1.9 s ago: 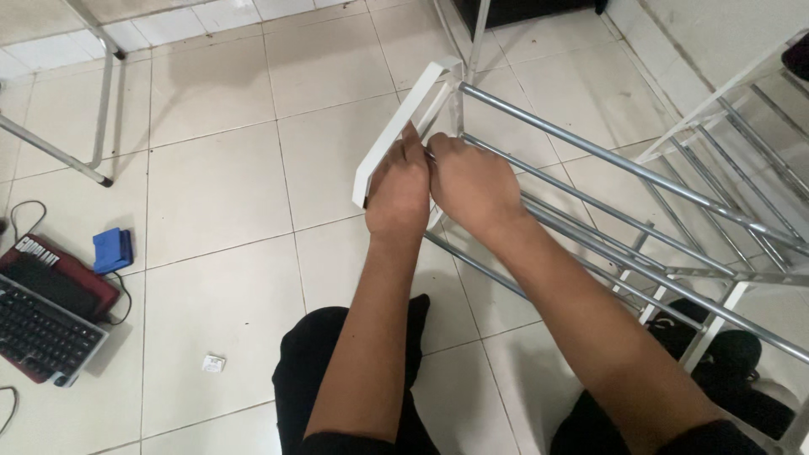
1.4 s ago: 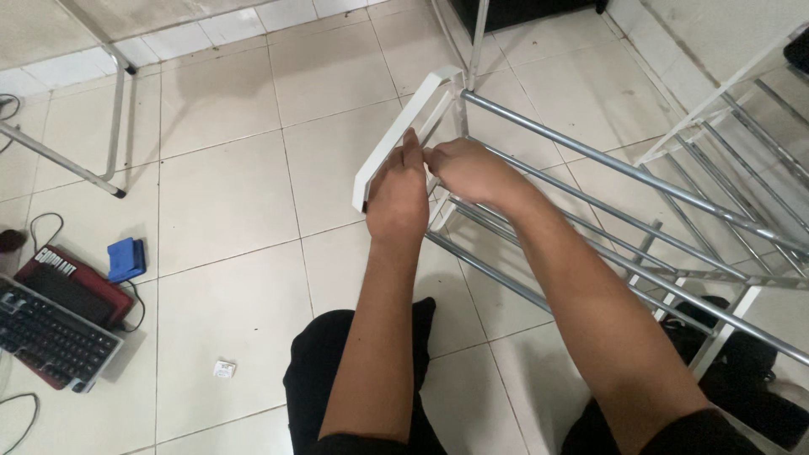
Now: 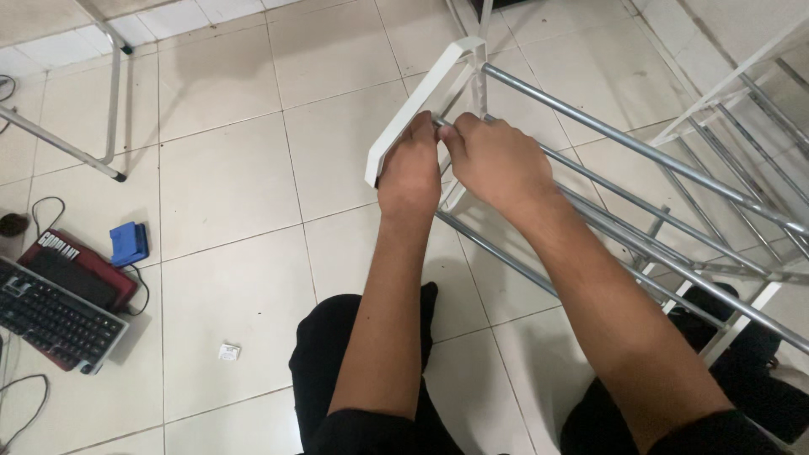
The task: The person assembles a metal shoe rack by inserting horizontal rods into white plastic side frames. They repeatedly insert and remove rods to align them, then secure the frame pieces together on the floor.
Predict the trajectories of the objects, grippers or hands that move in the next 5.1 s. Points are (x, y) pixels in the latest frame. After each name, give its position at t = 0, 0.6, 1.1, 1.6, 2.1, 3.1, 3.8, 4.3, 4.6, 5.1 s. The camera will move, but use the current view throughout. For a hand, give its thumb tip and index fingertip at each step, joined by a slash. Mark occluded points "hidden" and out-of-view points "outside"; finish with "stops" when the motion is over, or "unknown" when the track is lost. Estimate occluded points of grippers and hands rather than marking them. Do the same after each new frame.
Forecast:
white-framed metal shoe rack: (600, 221) (608, 238) (621, 218) (578, 192) (563, 181) (522, 191) stops
silver metal rod: (613, 227) (622, 238) (629, 197) (567, 153) (580, 147) (534, 203) (532, 223) (540, 224) (529, 218) (531, 219)
left hand: (434, 138)/(426, 118) (451, 140)/(425, 115) (512, 176)/(521, 127) (552, 157)/(528, 141) (610, 183)/(600, 134) (750, 176)/(746, 173) (753, 185)/(724, 184) (730, 197)/(753, 169) (740, 189)/(725, 179) (729, 188)/(719, 185)
right hand: (448, 130)/(465, 146) (620, 246)/(642, 250) (641, 204)/(652, 211) (762, 221)/outside (807, 209)/outside (771, 218)/outside (761, 227)/outside stops

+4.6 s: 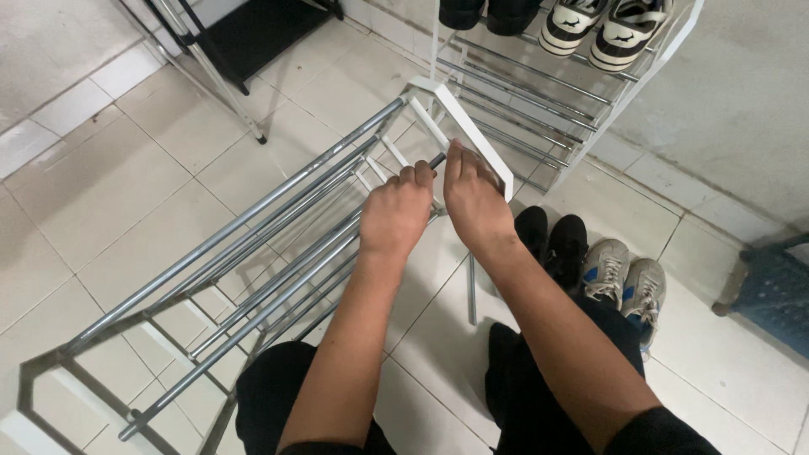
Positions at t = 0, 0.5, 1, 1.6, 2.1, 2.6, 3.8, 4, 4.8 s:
white-framed metal shoe rack: (278, 259) (280, 260) (275, 260) (278, 261) (281, 257) (284, 262) (291, 216) (299, 211) (290, 208)
silver metal rod: (297, 283) (299, 284) (300, 283) (301, 286) (302, 284) (295, 297) (226, 241) (223, 237) (507, 226)
left hand: (429, 177)/(417, 174) (423, 180)/(414, 182) (418, 187)/(415, 176) (420, 191)/(404, 183) (419, 184)/(401, 197) (407, 191)/(383, 170) (350, 206)/(354, 199) (358, 202)/(350, 198) (397, 269)/(368, 270)
right hand: (463, 191)/(462, 141) (463, 191)/(461, 139) (456, 183)/(462, 140) (457, 182)/(461, 140) (457, 177)/(460, 139) (456, 177)/(458, 136) (416, 138)/(417, 110) (421, 151)/(414, 121) (590, 209)/(591, 200)

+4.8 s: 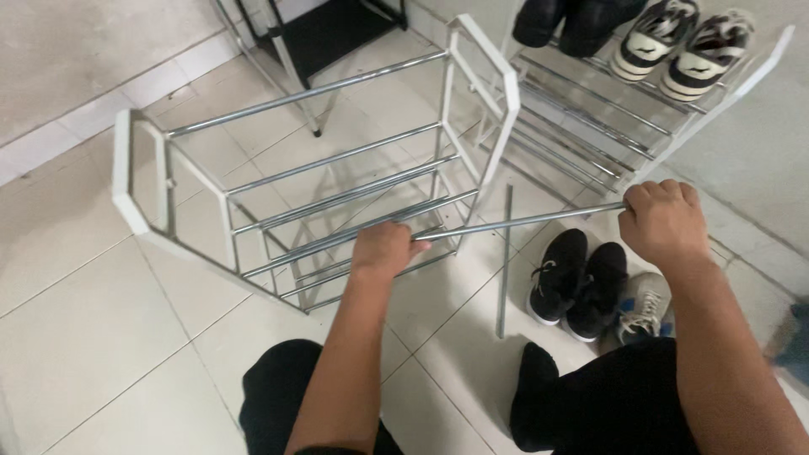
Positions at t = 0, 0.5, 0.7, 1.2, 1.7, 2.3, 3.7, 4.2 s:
white-framed metal shoe rack: (335, 190) (335, 190) (335, 190) (335, 190) (335, 190) (335, 190) (348, 157) (356, 172)
silver metal rod: (544, 217) (568, 226) (585, 226) (552, 219) (502, 255) (500, 247) (479, 273) (479, 273)
left hand: (432, 244)/(403, 242) (463, 224)/(432, 207) (434, 214)/(418, 211) (509, 258)/(502, 252) (486, 279)/(489, 273) (466, 284)/(461, 271) (263, 217)/(249, 197) (249, 235)/(204, 199)
right hand: (628, 210)/(631, 202) (596, 238)/(605, 235) (634, 246)/(635, 236) (565, 265)/(575, 262) (493, 282)/(505, 281) (488, 285)/(495, 270) (446, 140)/(446, 117) (467, 145)/(482, 136)

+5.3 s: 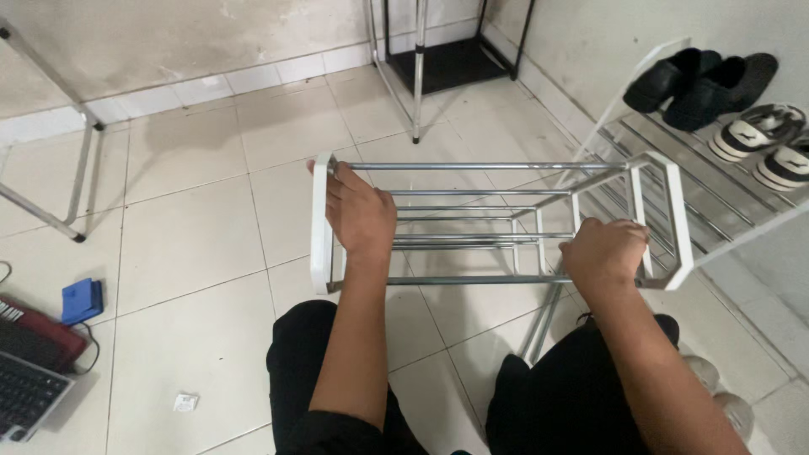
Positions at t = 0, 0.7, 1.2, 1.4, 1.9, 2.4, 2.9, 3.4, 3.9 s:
white-framed metal shoe rack: (487, 225) (483, 221) (482, 232) (484, 232) (486, 245) (482, 249) (481, 245) (488, 244) (504, 250)
silver metal rod: (487, 166) (488, 166) (493, 179) (498, 184) (500, 202) (493, 212) (499, 211) (505, 217) (503, 204)
left hand: (375, 192)/(338, 167) (354, 165)/(337, 167) (336, 167)/(353, 184) (339, 161)/(336, 163) (337, 174)/(346, 168) (344, 173)/(344, 167) (350, 171)/(347, 163) (358, 173)/(350, 166) (355, 169)/(343, 165)
right hand: (559, 244)/(599, 229) (385, 177)/(389, 161) (375, 161)/(383, 176) (384, 172)/(396, 181) (367, 185)/(384, 187) (369, 174)/(383, 195) (378, 184)/(389, 180) (411, 203)/(418, 178) (463, 207)/(492, 206)

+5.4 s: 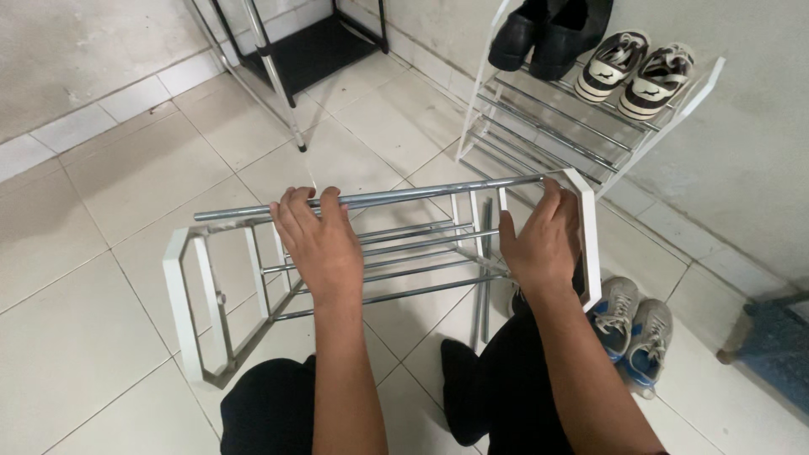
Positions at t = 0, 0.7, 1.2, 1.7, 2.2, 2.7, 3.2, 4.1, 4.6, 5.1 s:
white-framed metal shoe rack: (386, 259) (373, 251) (362, 234) (359, 244) (362, 248) (362, 249) (369, 245) (378, 253) stops
silver metal rod: (373, 197) (362, 205) (335, 212) (334, 203) (337, 214) (339, 213) (343, 217) (354, 227) (364, 223) (354, 230)
left hand: (344, 205)/(331, 190) (482, 212)/(472, 176) (495, 191)/(510, 166) (492, 176)/(490, 174) (490, 176)/(483, 178) (493, 177)/(487, 176) (492, 177)/(473, 184) (468, 195)/(473, 180) (478, 195)/(480, 178) (469, 195)/(474, 181)
right hand: (506, 218)/(551, 180) (519, 182)/(533, 160) (513, 183)/(520, 157) (515, 173)/(514, 152) (514, 185)/(512, 146) (523, 186)/(514, 142) (521, 183)/(514, 181) (499, 216)/(498, 201) (484, 207)/(501, 187) (489, 203)/(500, 189)

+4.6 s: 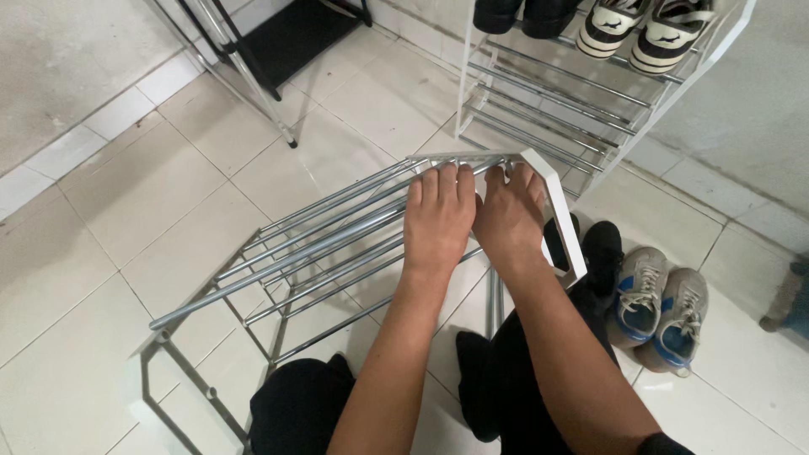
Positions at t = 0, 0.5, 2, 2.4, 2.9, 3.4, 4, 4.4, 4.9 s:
white-framed metal shoe rack: (367, 263) (364, 268) (345, 267) (342, 267) (333, 270) (334, 262) (326, 234) (322, 219) (312, 210)
silver metal rod: (335, 240) (326, 249) (308, 241) (315, 240) (309, 240) (316, 213) (314, 182) (312, 166) (295, 177)
left hand: (460, 192)/(459, 174) (450, 193)/(454, 176) (459, 190)/(467, 163) (460, 178)/(452, 170) (464, 175)/(440, 180) (442, 169)/(425, 161) (392, 165)/(404, 143) (351, 167)/(354, 149) (328, 211)/(328, 200)
right hand: (472, 200)/(489, 176) (477, 196)/(487, 178) (476, 193)/(482, 175) (473, 192)/(479, 174) (470, 187)/(474, 179) (483, 173)/(477, 159) (464, 118)/(458, 99) (447, 123)/(445, 82) (382, 219)/(396, 195)

